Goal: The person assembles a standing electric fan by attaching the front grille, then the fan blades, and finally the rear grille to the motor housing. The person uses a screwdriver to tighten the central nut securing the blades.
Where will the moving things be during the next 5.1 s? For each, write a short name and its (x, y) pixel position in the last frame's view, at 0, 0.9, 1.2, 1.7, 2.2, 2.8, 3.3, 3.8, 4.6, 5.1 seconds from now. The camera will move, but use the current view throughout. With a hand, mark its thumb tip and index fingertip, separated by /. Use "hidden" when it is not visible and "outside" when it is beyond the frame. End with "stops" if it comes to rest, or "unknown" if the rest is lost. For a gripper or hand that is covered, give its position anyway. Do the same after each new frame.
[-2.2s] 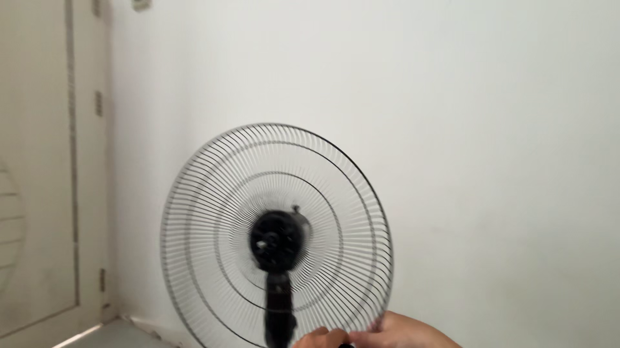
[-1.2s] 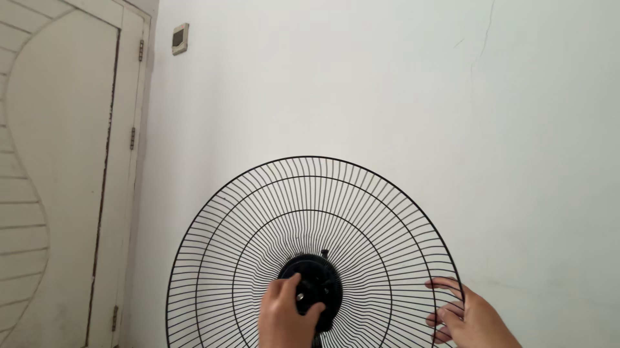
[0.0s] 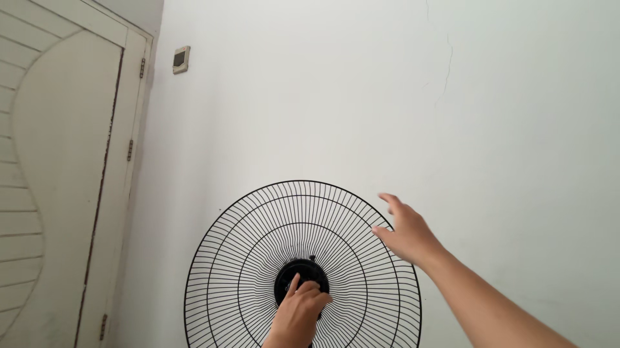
left hand: (318, 308)/(326, 292) (303, 299)/(299, 270) (307, 297)/(315, 280) (298, 297)/(296, 266) (299, 284)/(302, 264) (305, 291)/(315, 283) (302, 296)/(310, 288) (301, 286)/(307, 277) (312, 307)/(296, 278) (311, 305)/(295, 279)
right hand: (375, 230)/(385, 196) (407, 248)/(390, 233) (405, 248)/(390, 233) (405, 251)/(390, 236) stops

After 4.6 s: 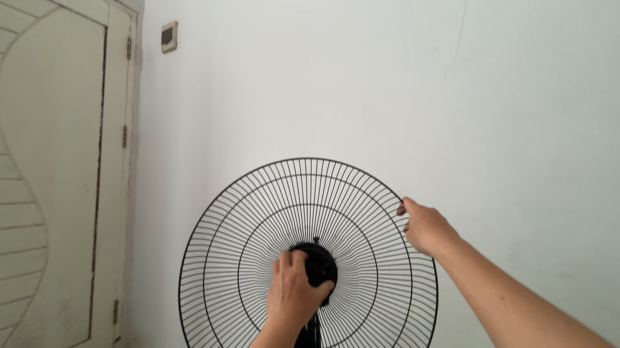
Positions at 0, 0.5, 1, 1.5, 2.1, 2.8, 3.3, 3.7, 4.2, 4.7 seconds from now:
left hand: (322, 291)/(304, 262) (321, 289)/(303, 263) (308, 286)/(317, 267) (310, 284)/(306, 269) (309, 276)/(293, 233) (258, 226)/(250, 177) (236, 215)/(237, 184) (221, 211)/(223, 195) (218, 214)/(221, 198) (214, 216)/(218, 199)
right hand: (419, 229)/(403, 215) (415, 232)/(401, 217) (413, 232)/(401, 219) (417, 235)/(402, 221) (410, 226)/(383, 181) (314, 286)/(308, 279) (302, 269)/(318, 290) (310, 258)/(320, 290) (298, 269)/(320, 287) (317, 260)/(300, 292)

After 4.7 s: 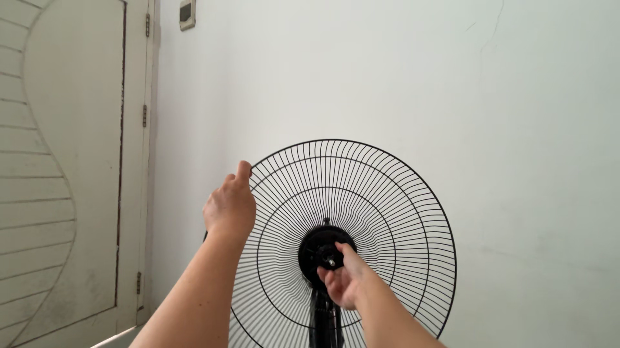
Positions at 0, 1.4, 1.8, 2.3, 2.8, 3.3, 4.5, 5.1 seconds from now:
left hand: (239, 195)/(243, 178) (239, 193)/(249, 179) (240, 193)/(252, 178) (239, 192)/(252, 176) (239, 190)/(251, 174) (242, 193)/(254, 177) (243, 196)/(254, 173) (342, 275)/(322, 250)
right hand: (338, 242)/(321, 273) (319, 252)/(341, 263) (318, 258)/(338, 266) (326, 245)/(335, 260) (334, 240)/(325, 267) (321, 265)/(341, 264) (334, 244)/(336, 267) (334, 247)/(345, 270)

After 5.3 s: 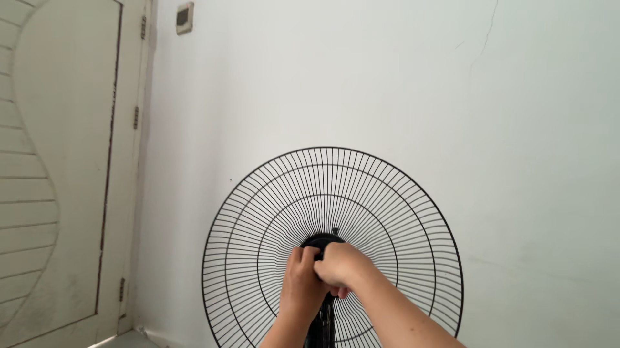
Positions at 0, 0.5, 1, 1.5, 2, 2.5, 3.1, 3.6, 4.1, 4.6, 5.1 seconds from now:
left hand: (331, 280)/(318, 253) (323, 281)/(331, 263) (331, 280)/(329, 264) (333, 279)/(332, 253) (330, 280)/(335, 261) (274, 194)/(258, 158) (236, 205)/(251, 187) (235, 203)/(251, 185) (225, 233)/(230, 213) (219, 242)/(228, 231) (241, 248)/(229, 215)
right hand: (322, 267)/(332, 286) (330, 280)/(338, 279) (341, 283)/(343, 282) (338, 280)/(342, 282) (331, 281)/(342, 279) (334, 278)/(338, 283) (326, 274)/(337, 274) (318, 270)/(332, 274) (315, 268)/(334, 271) (315, 261)/(333, 270) (337, 232)/(347, 235)

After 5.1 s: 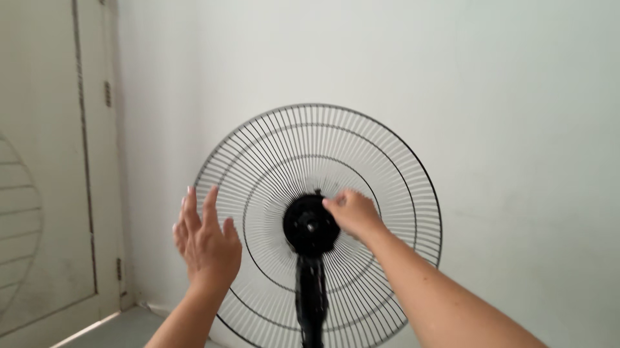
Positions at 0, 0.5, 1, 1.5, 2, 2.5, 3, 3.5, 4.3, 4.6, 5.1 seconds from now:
left hand: (226, 221)/(210, 189) (322, 214)/(325, 219) (416, 241)/(429, 252) (510, 325)/(522, 335) outside outside outside outside outside outside (465, 346)/(469, 339)
right hand: (324, 201)/(335, 204) (402, 217)/(407, 188) (497, 256)/(489, 235) outside/(559, 333) outside outside outside outside outside outside outside

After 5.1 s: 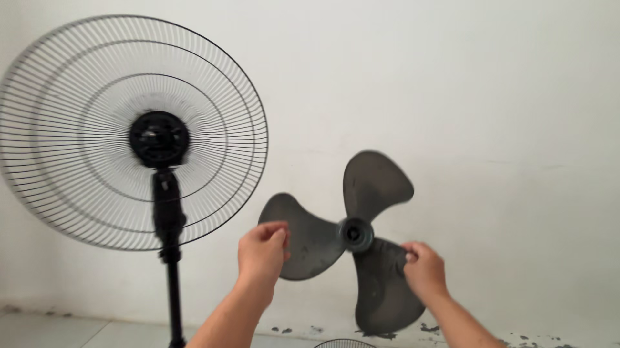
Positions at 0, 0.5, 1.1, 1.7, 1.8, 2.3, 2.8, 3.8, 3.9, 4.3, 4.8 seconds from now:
gray three-blade fan propeller: (355, 234) (249, 188) (138, 159) (92, 88) (84, 77) (112, 119) (96, 145) (87, 152) (84, 153) (100, 160) (112, 161)
left hand: (282, 231)/(288, 227) (212, 200)/(200, 176) (134, 169)/(98, 117) (91, 95)/(58, 36) (86, 86)/(47, 29) (100, 131)/(83, 76) (77, 159)/(74, 105) (69, 169)/(62, 108) (72, 172)/(62, 114) (86, 171)/(78, 122) (84, 172)/(97, 122)
right hand: (408, 254)/(402, 246) (320, 197)/(310, 189) (224, 160)/(211, 158) (172, 83)/(171, 93) (164, 59)/(162, 81) (161, 114)/(161, 122) (167, 135)/(164, 138) (140, 136)/(129, 137) (150, 139)/(142, 140) (166, 156)/(160, 155) (203, 130)/(192, 140)

